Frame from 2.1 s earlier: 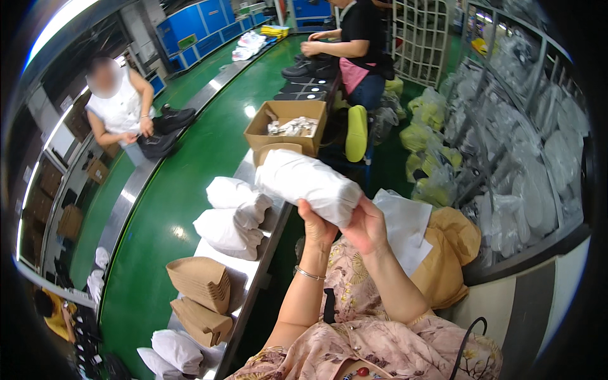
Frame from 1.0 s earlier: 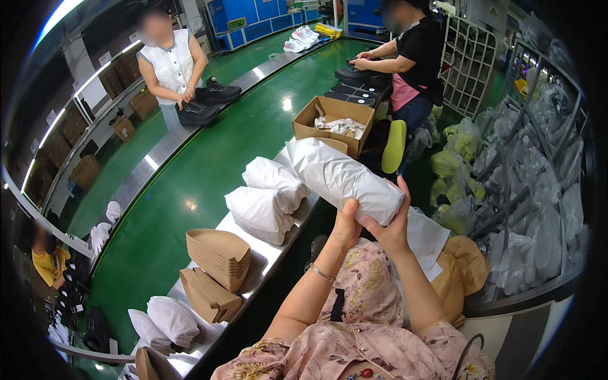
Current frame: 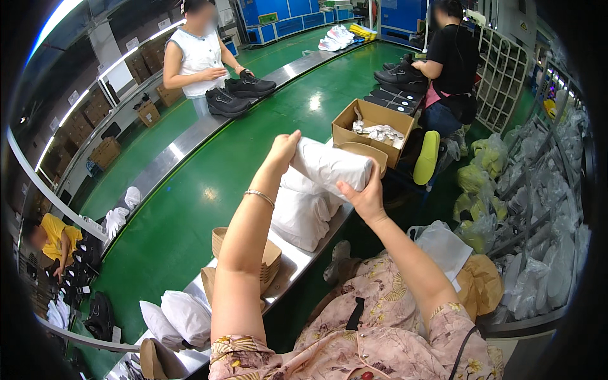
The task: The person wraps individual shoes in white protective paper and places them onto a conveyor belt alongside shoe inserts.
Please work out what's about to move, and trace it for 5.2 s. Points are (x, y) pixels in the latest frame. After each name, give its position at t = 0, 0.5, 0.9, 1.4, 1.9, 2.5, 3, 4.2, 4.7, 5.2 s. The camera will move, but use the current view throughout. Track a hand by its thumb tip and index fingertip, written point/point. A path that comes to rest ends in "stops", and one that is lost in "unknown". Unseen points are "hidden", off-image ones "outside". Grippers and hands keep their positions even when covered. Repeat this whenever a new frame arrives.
shoe insert wrapped in white paper: (332, 166) (315, 187) (310, 186) (316, 179) stops
brown cardboard shoe insert: (367, 157) (367, 157) (367, 157) (390, 151) (422, 245) (405, 244) (426, 257) (397, 261) (403, 273) (399, 264)
white wrapping paper sheet: (443, 250) (443, 250) (443, 250) (443, 250) (443, 250) (440, 259) (437, 230) (412, 283) (405, 284) (396, 266)
left hand: (299, 133)/(300, 143) (301, 158)/(291, 172) (294, 151)/(290, 165) (293, 124)/(284, 127) (395, 237)/(403, 235) (370, 242)/(378, 244) (403, 257)/(405, 259) (390, 275)/(391, 265) (392, 279)/(393, 268) (377, 264)/(381, 259)
right hand: (340, 185)/(366, 158) (320, 209)/(343, 185) (344, 198)/(358, 173) (407, 170)/(402, 173) (421, 278)/(413, 274) (433, 235)/(441, 224) (452, 235)/(454, 239) (425, 256)/(431, 246) (406, 242)/(406, 239) (404, 286)/(413, 264)

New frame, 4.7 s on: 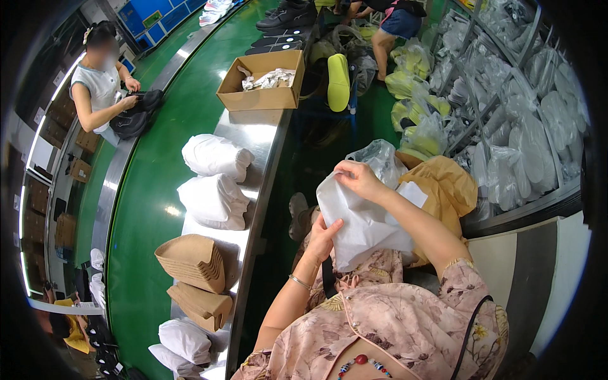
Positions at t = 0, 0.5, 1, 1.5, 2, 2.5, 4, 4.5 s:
brown cardboard shoe insert: (344, 214) (334, 207) (341, 200) (335, 197) (354, 178) (349, 171) (343, 188) (341, 180)
white wrapping paper sheet: (356, 220) (337, 207) (348, 203) (341, 209) (356, 189) (351, 179) (345, 199) (348, 194)
left hand: (341, 220)/(339, 208) (318, 212)/(322, 203) (327, 210)/(331, 198) (322, 205)/(326, 191) (338, 205)/(340, 201) (328, 190)/(335, 188) (315, 190)/(345, 182) (330, 203)/(358, 186)
right hand: (338, 178)/(337, 174) (355, 224)/(355, 198) (341, 204)/(349, 167) (350, 186)/(346, 177) (378, 170)/(366, 176) (374, 162)/(351, 168) (368, 166)/(352, 173) (367, 159)/(354, 153)

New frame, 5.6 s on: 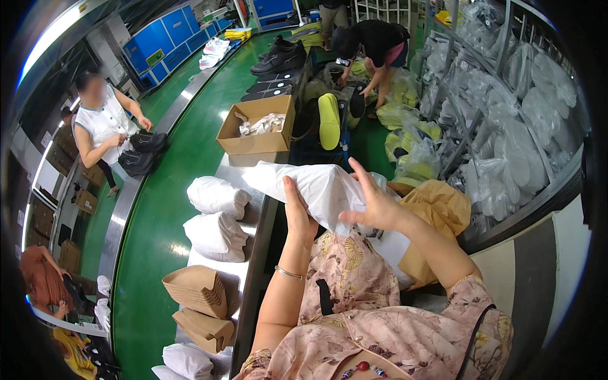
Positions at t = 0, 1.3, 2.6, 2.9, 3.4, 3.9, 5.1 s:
brown cardboard shoe insert: (313, 190) (300, 186) (259, 189) (267, 147) (243, 187) (236, 176) (243, 162)
white wrapping paper sheet: (318, 192) (300, 186) (259, 189) (267, 147) (243, 187) (236, 176) (243, 162)
left hand: (285, 178)/(311, 170) (275, 193)/(313, 171) (259, 204)/(268, 185) (238, 202)/(238, 190) (275, 211)/(273, 199) (187, 163)/(183, 160) (208, 147)/(219, 157)
right hand: (345, 214)/(352, 161) (340, 196)/(330, 180) (276, 224)/(304, 178) (282, 174)/(291, 153) (264, 214)/(275, 186) (256, 203)/(268, 160) (252, 176)/(265, 146)

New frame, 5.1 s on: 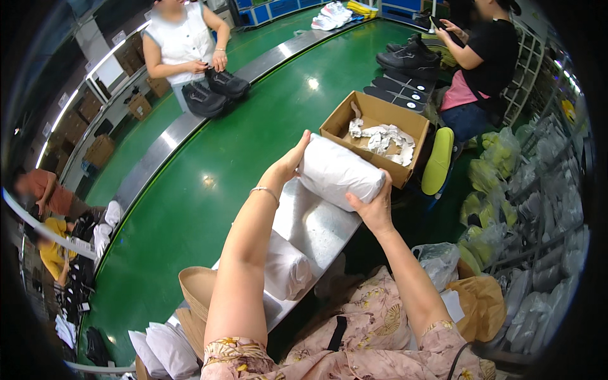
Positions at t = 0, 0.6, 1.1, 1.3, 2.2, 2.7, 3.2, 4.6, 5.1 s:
stack of white wrapped inserts: (284, 266) (284, 266) (289, 230) (292, 220) (303, 218) stops
brown cardboard shoe insert: hidden (222, 292) (222, 292) (222, 292) (213, 284) (237, 269) (364, 302) (392, 298) (391, 298)
left hand: (308, 131)/(312, 144) (193, 130)/(191, 128) (291, 229)/(281, 231) (302, 226)/(293, 227) (211, 285)/(199, 272) (225, 282)/(210, 267) (333, 303)/(351, 296) (377, 287)/(384, 287) (376, 286)/(383, 287)
right hand: (348, 198)/(381, 170) (365, 243)/(385, 213) (311, 251)/(328, 221) (317, 247)/(326, 217) (223, 289)/(231, 288) (255, 289)/(258, 284) (385, 317)/(379, 314) (400, 315)/(400, 312) (406, 316)/(408, 318)

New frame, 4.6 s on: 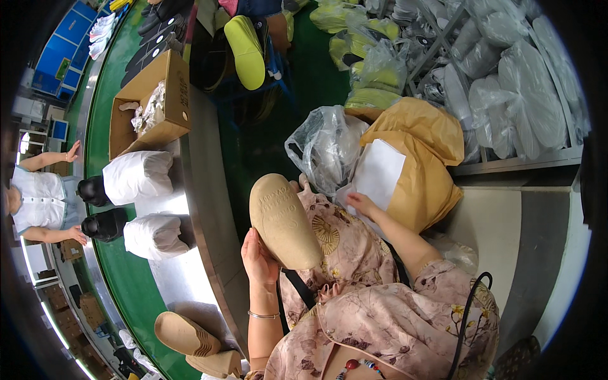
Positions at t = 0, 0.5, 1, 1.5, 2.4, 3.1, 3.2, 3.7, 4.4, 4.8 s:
brown cardboard shoe insert: (284, 221) (283, 223) (286, 221) (293, 202) (285, 215) (298, 221) (300, 221) (310, 225) (317, 217) (288, 204)
white wrapping paper sheet: (376, 179) (374, 178) (373, 184) (376, 203) (315, 246) (340, 240) (340, 237) (331, 240) (329, 232) (292, 209)
left hand: (253, 230)/(263, 221) (251, 230)/(261, 223) (253, 229)/(264, 224) (266, 212)/(274, 209) (279, 235)/(292, 224) (312, 220)/(297, 211) (311, 216)/(298, 207) (276, 207)/(267, 208) (325, 230)/(300, 218) (286, 233)/(252, 210)
right hand: (347, 201)/(347, 196) (352, 197)/(356, 196) (358, 174)/(355, 182) (347, 185)/(332, 180) (310, 245)/(304, 212) (328, 257)/(319, 229) (328, 257)/(317, 229) (325, 258)/(318, 224) (327, 214)/(339, 196) (328, 193)/(308, 190)

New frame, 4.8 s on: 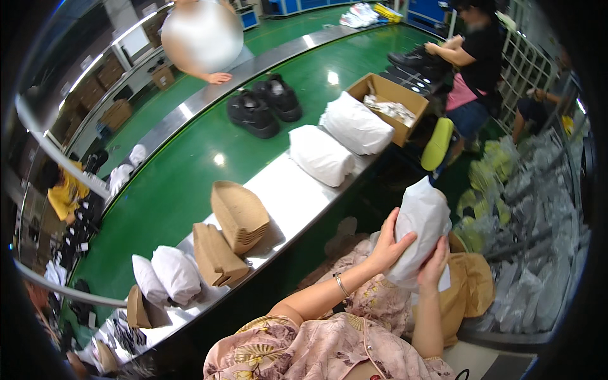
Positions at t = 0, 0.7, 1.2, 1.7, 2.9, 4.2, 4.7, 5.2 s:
brown cardboard shoe insert: (419, 228) (387, 222) (384, 227) (383, 210) (369, 157) (351, 142) (368, 153) (366, 160)
white wrapping paper sheet: (419, 232) (386, 228) (384, 235) (387, 216) (372, 158) (353, 144) (368, 153) (366, 160)
left hand: (412, 236)/(401, 212) (365, 257)/(388, 223) (376, 269)/(394, 241) (377, 209)/(393, 202) (366, 152)/(375, 148) (349, 153)/(370, 143) (357, 171)/(379, 151) (377, 176)/(381, 159)
right hand: (445, 239)/(433, 232) (423, 223)/(407, 214) (418, 216)/(406, 209) (415, 266)/(433, 208) (421, 208)/(430, 181) (386, 174)/(394, 163) (420, 177)/(408, 151) (399, 199)/(429, 169)

